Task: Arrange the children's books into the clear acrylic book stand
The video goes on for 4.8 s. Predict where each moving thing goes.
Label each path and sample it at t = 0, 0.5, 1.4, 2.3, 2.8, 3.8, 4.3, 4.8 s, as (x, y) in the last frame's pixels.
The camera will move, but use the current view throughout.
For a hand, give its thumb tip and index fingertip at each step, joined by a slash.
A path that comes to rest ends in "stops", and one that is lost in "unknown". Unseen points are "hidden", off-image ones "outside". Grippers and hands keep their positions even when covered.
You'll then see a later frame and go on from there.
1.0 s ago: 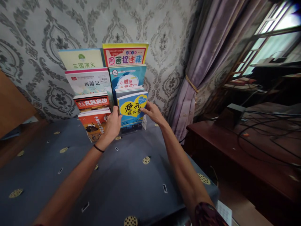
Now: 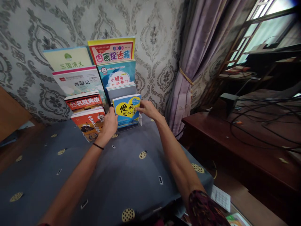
left hand: (116, 115)/(117, 111) (116, 121)/(115, 117) (117, 121)/(116, 116) (114, 118)/(115, 112) (113, 119)/(115, 113) (116, 117)/(116, 113) (121, 121)/(114, 112) (121, 122)/(114, 112)
right hand: (135, 109)/(135, 107) (135, 112)/(137, 112) (135, 113)/(135, 110) (133, 109)/(135, 104) (132, 108)/(136, 104) (132, 109)/(135, 103) (131, 108)/(133, 104) (132, 107)/(135, 99)

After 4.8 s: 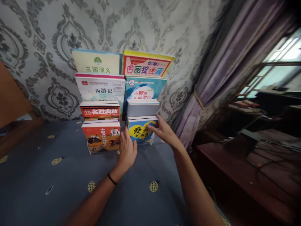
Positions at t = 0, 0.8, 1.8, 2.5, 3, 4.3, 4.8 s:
left hand: (134, 140)/(127, 126) (133, 141)/(127, 125) (132, 144)/(127, 130) (132, 144)/(127, 128) (132, 144)/(127, 129) (105, 132)/(107, 123) (98, 128)/(102, 122)
right hand: (148, 126)/(152, 115) (149, 125)/(152, 119) (145, 138)/(147, 135) (145, 139)/(147, 136) (146, 139)/(148, 132) (137, 125)/(133, 117) (115, 140)/(113, 128)

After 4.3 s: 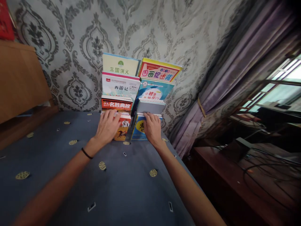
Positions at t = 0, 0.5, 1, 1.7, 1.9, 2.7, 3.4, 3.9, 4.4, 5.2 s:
left hand: (120, 121)/(122, 115) (114, 118)/(117, 114) (106, 118)/(102, 111) (104, 118)/(102, 109) (113, 119)/(116, 111) (113, 118)/(119, 113) (105, 116)/(113, 113) (102, 121)/(103, 117) (101, 124)/(103, 122) (102, 122)/(102, 117)
right hand: (145, 120)/(142, 113) (126, 129)/(125, 119) (125, 128)/(126, 118) (125, 128)/(125, 119) (125, 128)/(125, 118) (127, 125)/(125, 118) (128, 124)/(125, 117) (128, 125)/(125, 119) stops

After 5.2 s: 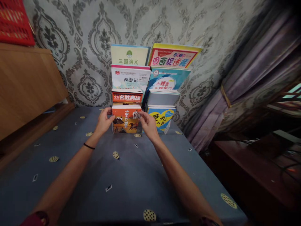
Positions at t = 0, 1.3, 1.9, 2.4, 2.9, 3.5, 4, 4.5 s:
right hand: (140, 118)/(136, 112) (142, 118)/(136, 115) (144, 118)/(138, 117) (140, 118)/(134, 115) (139, 118)/(134, 114) (140, 119)/(134, 116) (176, 106)/(172, 101) (177, 94)/(180, 86)

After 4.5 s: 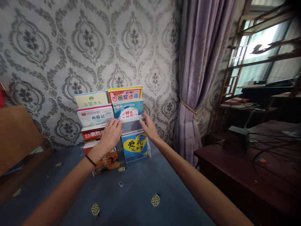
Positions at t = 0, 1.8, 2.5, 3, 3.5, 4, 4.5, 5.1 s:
left hand: (121, 128)/(124, 121) (111, 93)/(109, 94) (111, 93)/(107, 94) (111, 93)/(106, 94) (113, 95)/(110, 95) (110, 96)/(110, 87) (128, 187)/(134, 182) (82, 143)/(88, 138)
right hand: (140, 120)/(141, 112) (135, 85)/(137, 92) (136, 87)/(136, 92) (139, 91)/(140, 92) (141, 127)/(137, 123) (134, 177)/(128, 173) (136, 182)/(131, 178) (132, 178)/(128, 176)

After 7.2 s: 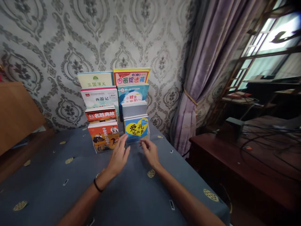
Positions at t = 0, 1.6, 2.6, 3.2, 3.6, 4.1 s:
left hand: (129, 146)/(130, 134) (131, 114)/(121, 104) (130, 110)/(125, 100) (131, 110)/(125, 100) (131, 110)/(125, 99) (129, 109)/(123, 98)

